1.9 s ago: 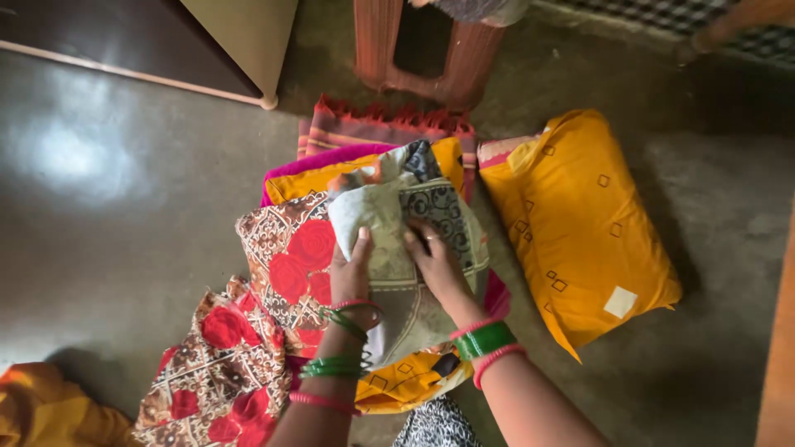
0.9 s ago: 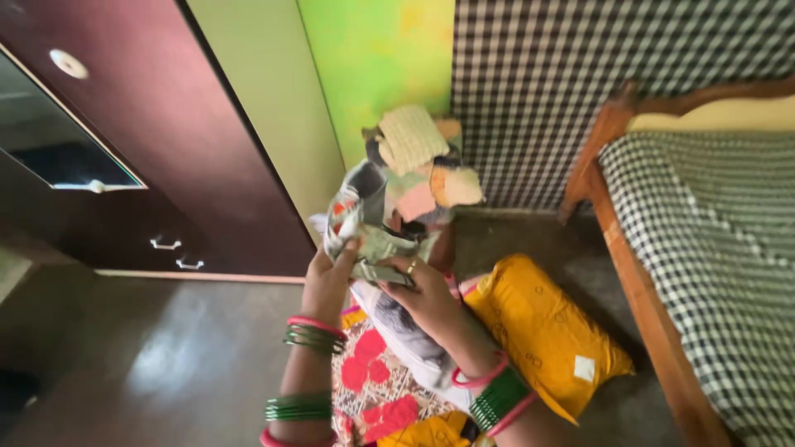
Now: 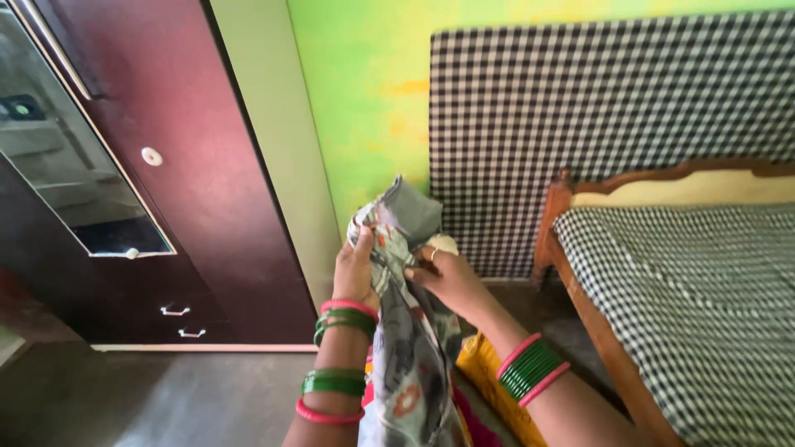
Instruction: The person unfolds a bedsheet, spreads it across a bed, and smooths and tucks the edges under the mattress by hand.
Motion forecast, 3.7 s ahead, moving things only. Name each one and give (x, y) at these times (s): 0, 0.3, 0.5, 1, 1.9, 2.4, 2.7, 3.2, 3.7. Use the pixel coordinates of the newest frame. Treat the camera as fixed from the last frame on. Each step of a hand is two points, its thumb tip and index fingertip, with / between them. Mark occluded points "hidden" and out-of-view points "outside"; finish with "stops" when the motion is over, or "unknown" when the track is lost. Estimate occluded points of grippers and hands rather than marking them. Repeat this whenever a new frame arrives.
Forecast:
grey patchwork floral bedsheet: (407, 323) (443, 315) (466, 317) (483, 339) (496, 329) (505, 348) (490, 329) (484, 313) (502, 324)
left hand: (365, 229)/(377, 221) (397, 244)/(398, 251) (411, 246)/(412, 252) (446, 243)/(451, 247) (398, 240)/(395, 231) (493, 221)/(481, 220) (451, 228)/(432, 232) (397, 234)/(396, 225) (452, 226)/(441, 223)
right hand: (407, 272)/(410, 268) (466, 238)/(464, 240) (493, 231)/(489, 229) (483, 259)/(483, 213) (535, 223)/(528, 226) (496, 281)/(493, 272) (514, 244)/(505, 242) (511, 208)/(504, 222) (492, 249)/(478, 224)

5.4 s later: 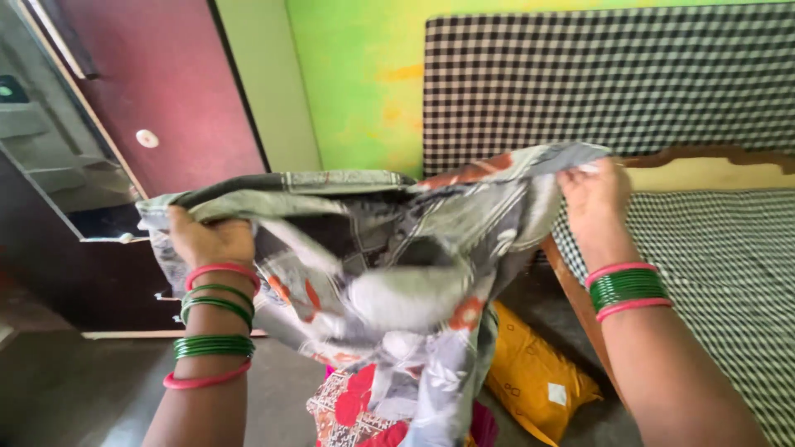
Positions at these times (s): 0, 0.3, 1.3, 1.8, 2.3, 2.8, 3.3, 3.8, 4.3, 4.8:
grey patchwork floral bedsheet: (391, 267) (415, 292) (409, 301) (422, 300) (470, 253) (609, 234) outside outside outside outside
left hand: (178, 204)/(192, 191) (313, 234)/(316, 203) (358, 185)/(372, 187) (268, 200)/(278, 188) (305, 145)/(325, 121) (593, 76)/(627, 55) outside outside outside outside
right hand: (601, 148)/(583, 148) (560, 105)/(537, 108) (465, 274)/(461, 267) (536, 187)/(530, 194) (633, 212)/(627, 203) (602, 247)/(596, 239) outside outside outside outside

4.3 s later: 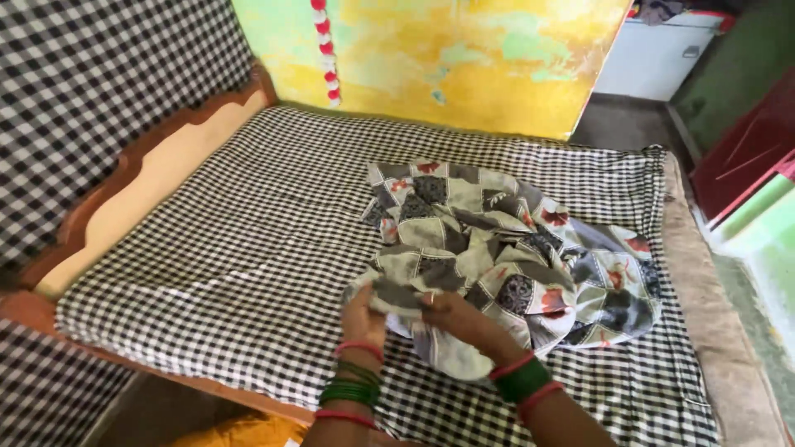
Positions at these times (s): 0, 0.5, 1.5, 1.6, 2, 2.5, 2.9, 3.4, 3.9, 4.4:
grey patchwork floral bedsheet: (497, 255) (507, 263) (507, 264) (505, 263) (503, 258) (515, 267) (502, 269) (433, 259) (399, 272) (291, 188)
left hand: (370, 280)/(374, 277) (463, 301)/(470, 296) (382, 269)/(380, 270) (376, 269)/(375, 267) (367, 247)/(374, 252) (383, 235)/(359, 212) (381, 244)/(385, 232) (264, 219)/(266, 181) (247, 266)/(245, 266) (137, 200)/(109, 198)
right hand: (420, 322)/(423, 315) (473, 280)/(468, 286) (396, 305)/(404, 308) (396, 290)/(404, 291) (383, 255)/(387, 260) (379, 214)/(368, 198) (396, 238)/(388, 237) (399, 254)/(393, 248) (371, 226)/(374, 222) (190, 146)/(182, 125)

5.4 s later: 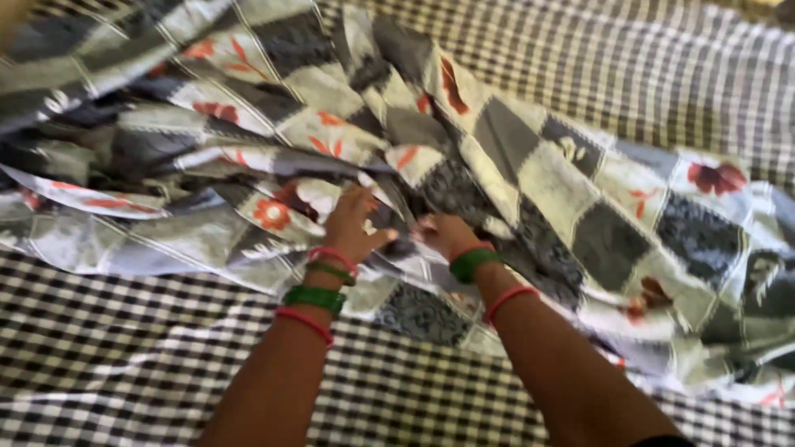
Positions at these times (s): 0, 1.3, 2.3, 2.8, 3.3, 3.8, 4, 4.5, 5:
grey patchwork floral bedsheet: (397, 186) (517, 216) (586, 269) (697, 365) (670, 409) outside outside outside outside
left hand: (386, 224)/(364, 181) (549, 312)/(557, 290) outside/(717, 444) outside/(771, 431) outside outside outside outside outside
right hand: (423, 235)/(420, 230) (601, 336)/(633, 326) (695, 296)/(695, 272) (790, 432)/(781, 383) outside outside outside outside outside

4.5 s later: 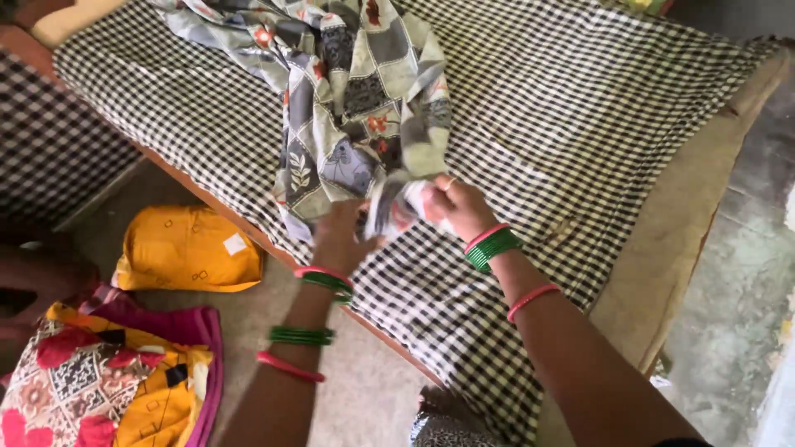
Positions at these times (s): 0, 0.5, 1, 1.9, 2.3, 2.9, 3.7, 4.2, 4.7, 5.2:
grey patchwork floral bedsheet: (348, 99) (377, 195) (460, 217) (514, 146) (495, 94) (484, 39) outside outside outside outside
left hand: (380, 232)/(366, 201) (448, 303)/(433, 290) (562, 342)/(550, 310) (501, 326)/(475, 320) (544, 258)/(521, 254) (465, 286)/(460, 278) (532, 170)/(516, 176) (573, 163)/(552, 165) (513, 169)/(481, 167) (610, 91)/(586, 100)
right hand: (433, 188)/(432, 190) (460, 309)/(459, 282) (564, 334)/(556, 306) (531, 284)/(520, 276) (551, 259)/(536, 239) (502, 141)/(499, 151) (532, 195)/(505, 189) (495, 122)/(491, 125) (535, 102)/(527, 90) (528, 75)/(521, 75)

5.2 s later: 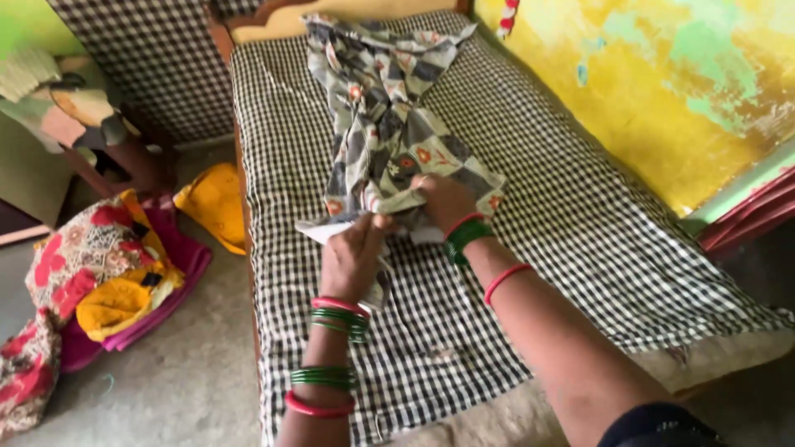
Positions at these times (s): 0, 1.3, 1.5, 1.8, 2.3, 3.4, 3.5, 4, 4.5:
grey patchwork floral bedsheet: (391, 130) (465, 114) (465, 130) (455, 139) (462, 152) (463, 251) (462, 253) (457, 277) (482, 266)
left hand: (380, 218)/(385, 221) (490, 204)/(473, 191) (494, 201)/(489, 186) (454, 204)/(455, 193) (451, 238)/(456, 232) (488, 317)/(475, 292) (495, 308)/(480, 285) (507, 321)/(488, 305) (572, 319)/(559, 309)
right hand: (417, 193)/(414, 191) (491, 183)/(486, 172) (506, 186)/(505, 183) (544, 177)/(536, 177) (592, 162)/(570, 158) (584, 257)/(573, 250) (574, 249)/(567, 240) (558, 247)/(563, 247) (659, 246)/(667, 258)

